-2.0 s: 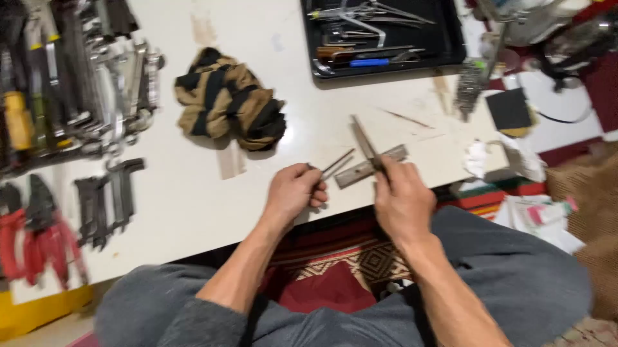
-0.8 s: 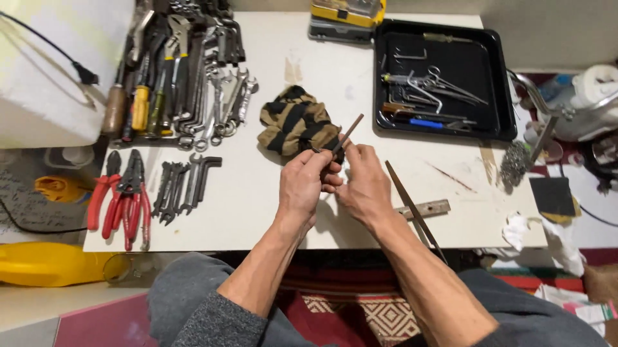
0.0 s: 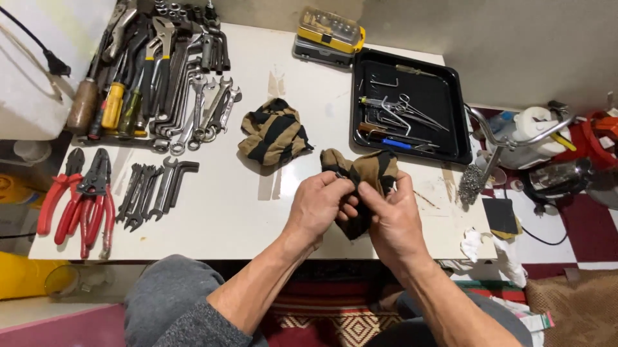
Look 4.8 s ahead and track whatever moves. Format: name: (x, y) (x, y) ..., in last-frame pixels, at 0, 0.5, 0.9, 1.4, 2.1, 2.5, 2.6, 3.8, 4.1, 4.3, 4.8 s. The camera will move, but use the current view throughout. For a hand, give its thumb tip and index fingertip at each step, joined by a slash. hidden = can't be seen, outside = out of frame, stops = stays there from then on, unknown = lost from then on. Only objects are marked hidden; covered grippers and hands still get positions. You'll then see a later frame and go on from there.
dark L-shaped hex key: (353, 169) (375, 182) (379, 188) (384, 197) (366, 222) (348, 228) (358, 210) (347, 211) (344, 211) (350, 205) (344, 204)
black and tan striped rag: (360, 183) (389, 167) (364, 187) (418, 187) (391, 252) (381, 227) (417, 217) (349, 249) (389, 243) (397, 214) (370, 253)
left hand: (350, 185)/(353, 193) (354, 196)/(358, 204) (362, 208)/(358, 215) (367, 214)/(366, 223) (357, 215)/(365, 217) (347, 222)/(338, 234) (336, 213)/(334, 225) (339, 235)/(329, 250) (329, 196)/(330, 217) (321, 189)/(331, 208) (342, 204)/(343, 218)
right hand: (360, 183)/(377, 171) (413, 148)/(409, 143) (380, 199)/(372, 183) (464, 177)/(452, 164) (389, 216)/(385, 236) (379, 229)/(377, 217) (447, 202)/(444, 185) (345, 259)/(351, 250) (416, 199)/(405, 204) (446, 194)/(419, 180) (351, 233)/(357, 240)

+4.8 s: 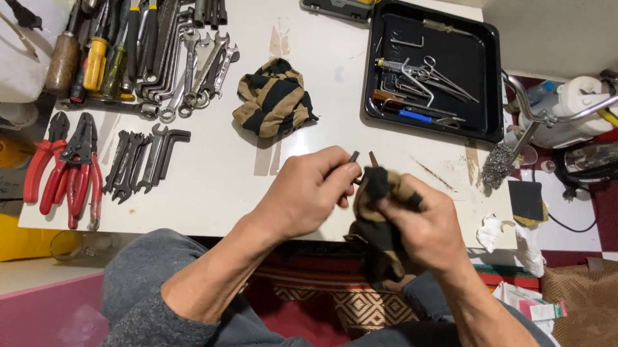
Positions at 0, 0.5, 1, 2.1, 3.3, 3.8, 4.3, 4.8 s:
dark L-shaped hex key: (355, 169) (343, 184) (340, 156) (354, 138) (339, 159) (345, 183) (349, 175) (340, 198)
black and tan striped rag: (381, 222) (371, 215) (374, 183) (397, 178) (352, 212) (351, 221) (352, 215) (355, 214)
left hand: (353, 168)/(354, 184) (340, 167)/(334, 194) (339, 151)/(352, 160) (321, 138)/(337, 146) (340, 162)/(333, 183) (347, 160)/(347, 176) (343, 144)/(341, 186) (339, 195)/(338, 194)
right hand: (362, 200)/(369, 208) (362, 204)/(366, 208) (405, 172)/(383, 150) (462, 162)/(459, 155) (360, 191)/(359, 199) (358, 205)/(358, 216) (369, 191)/(368, 190) (366, 194)/(356, 190)

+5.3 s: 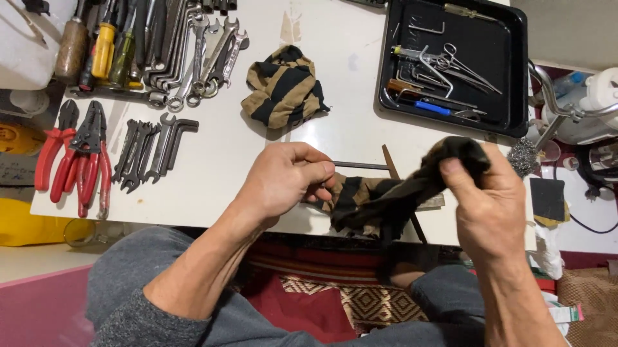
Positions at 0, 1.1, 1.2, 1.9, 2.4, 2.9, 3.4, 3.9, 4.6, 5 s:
dark L-shaped hex key: (357, 166) hidden hidden (365, 184) (358, 183) (361, 173) (364, 163) (367, 154) (371, 174) (369, 182)
black and tan striped rag: (401, 193) (360, 216) (360, 218) (368, 211) (362, 215) (361, 211) (356, 209) (370, 205) (407, 180) (400, 189)
left hand: (329, 169)/(334, 172) (349, 186)/(354, 186) (344, 185)/(351, 185) (345, 169)/(354, 175) (337, 175)/(349, 177) (347, 180)/(358, 179) (344, 174)/(356, 175) (357, 162)/(346, 154) (368, 184)/(382, 185) (365, 189)/(379, 198)
right hand: (445, 165)/(442, 156) (374, 192)/(363, 185) (381, 198)/(373, 187) (394, 204)/(389, 204) (383, 205)/(379, 205) (378, 197)/(370, 190) (367, 193)/(358, 187) (386, 181)/(386, 175) (422, 160)/(423, 149) (421, 162)/(417, 153)

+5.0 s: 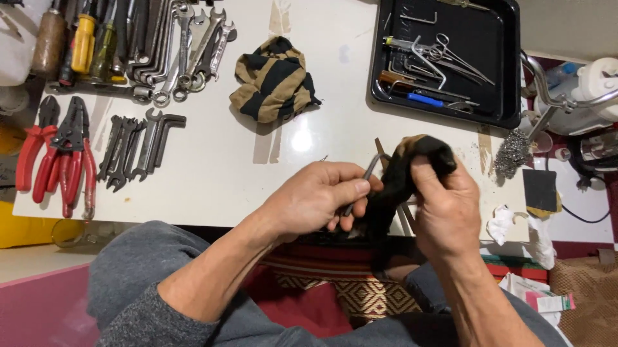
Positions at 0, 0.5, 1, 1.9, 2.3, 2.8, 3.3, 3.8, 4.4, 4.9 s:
dark L-shaped hex key: (366, 176) (372, 179) (371, 181) (372, 178) (378, 173) (375, 181) (377, 179) (378, 177) (370, 170) (388, 163)
black and tan striped rag: (398, 183) (398, 170) (393, 195) (389, 189) (396, 189) (391, 189) (380, 197) (416, 174) (395, 182) (412, 177)
left hand: (363, 183)/(377, 192) (364, 187)/(380, 193) (365, 185)/(375, 185) (367, 190)/(374, 203) (366, 179)/(377, 178) (365, 192)/(378, 197) (358, 191)/(372, 206) (367, 183)/(377, 187) (377, 187)/(389, 192) (377, 177)/(391, 181)
right hand: (419, 156)/(414, 146) (410, 153)/(390, 157) (409, 165)/(399, 164) (400, 182)/(392, 153) (431, 155)/(413, 153) (391, 173)/(383, 157) (387, 185)/(368, 178) (445, 147)/(447, 139) (394, 170)/(409, 143) (417, 165)/(414, 152)

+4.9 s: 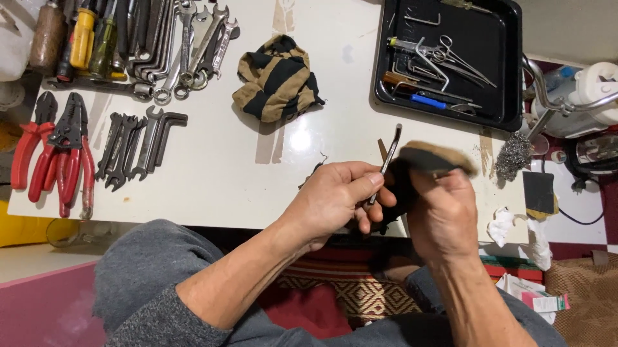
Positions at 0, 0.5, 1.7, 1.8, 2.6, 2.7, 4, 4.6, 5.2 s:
dark L-shaped hex key: (386, 162) (389, 170) (388, 128) (376, 131) (391, 175) hidden hidden (397, 176) (404, 178)
black and tan striped rag: (410, 175) (421, 175) (398, 163) (391, 173) (410, 172) (413, 171) (397, 172) (398, 176) (403, 168)
left hand: (376, 176)/(389, 180) (380, 186)/(393, 192) (376, 155)/(397, 154) (369, 149)/(388, 149) (381, 182)/(382, 203) (386, 185)/(396, 198) (390, 178)/(389, 208) (387, 181)/(394, 204) (398, 180)/(403, 206)
right hand: (415, 164)/(413, 151) (437, 151)/(443, 140) (389, 190)/(381, 147) (382, 186)/(375, 149) (405, 172)/(410, 140) (414, 164)/(415, 137) (409, 163)/(403, 167) (414, 157)/(404, 162) (426, 157)/(415, 171)

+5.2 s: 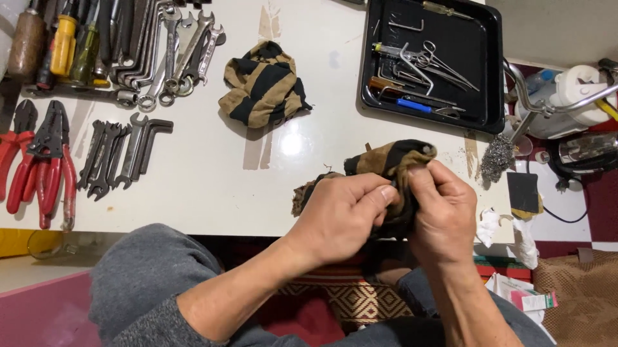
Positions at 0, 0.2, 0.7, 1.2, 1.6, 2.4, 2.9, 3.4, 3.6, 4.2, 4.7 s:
dark L-shaped hex key: (393, 183) (396, 188) (403, 185) (401, 190) (406, 186) (410, 168) (413, 158) (392, 153) (390, 164) (383, 197) hidden
black and tan striped rag: (391, 173) (401, 165) (407, 169) (405, 172) (407, 173) (397, 169) (388, 173) (378, 176) (386, 177) (387, 182) (384, 172)
left hand: (387, 186)/(392, 211) (387, 188)/(399, 198) (390, 191)/(399, 208) (391, 193)/(400, 209) (394, 203)/(399, 203) (379, 202)/(378, 194) (382, 204)/(379, 195) (371, 208)/(366, 200) (383, 216)/(377, 202) (378, 216)/(376, 209) (384, 213)/(372, 179)
right hand: (414, 163)/(403, 176) (416, 171)/(412, 158) (437, 160)/(418, 165) (427, 165)/(413, 182) (444, 149)/(406, 161) (390, 175)/(392, 165) (394, 181)/(394, 165) (382, 182)/(381, 176) (408, 166)/(390, 190) (417, 163)/(392, 186) (401, 177)/(386, 164)

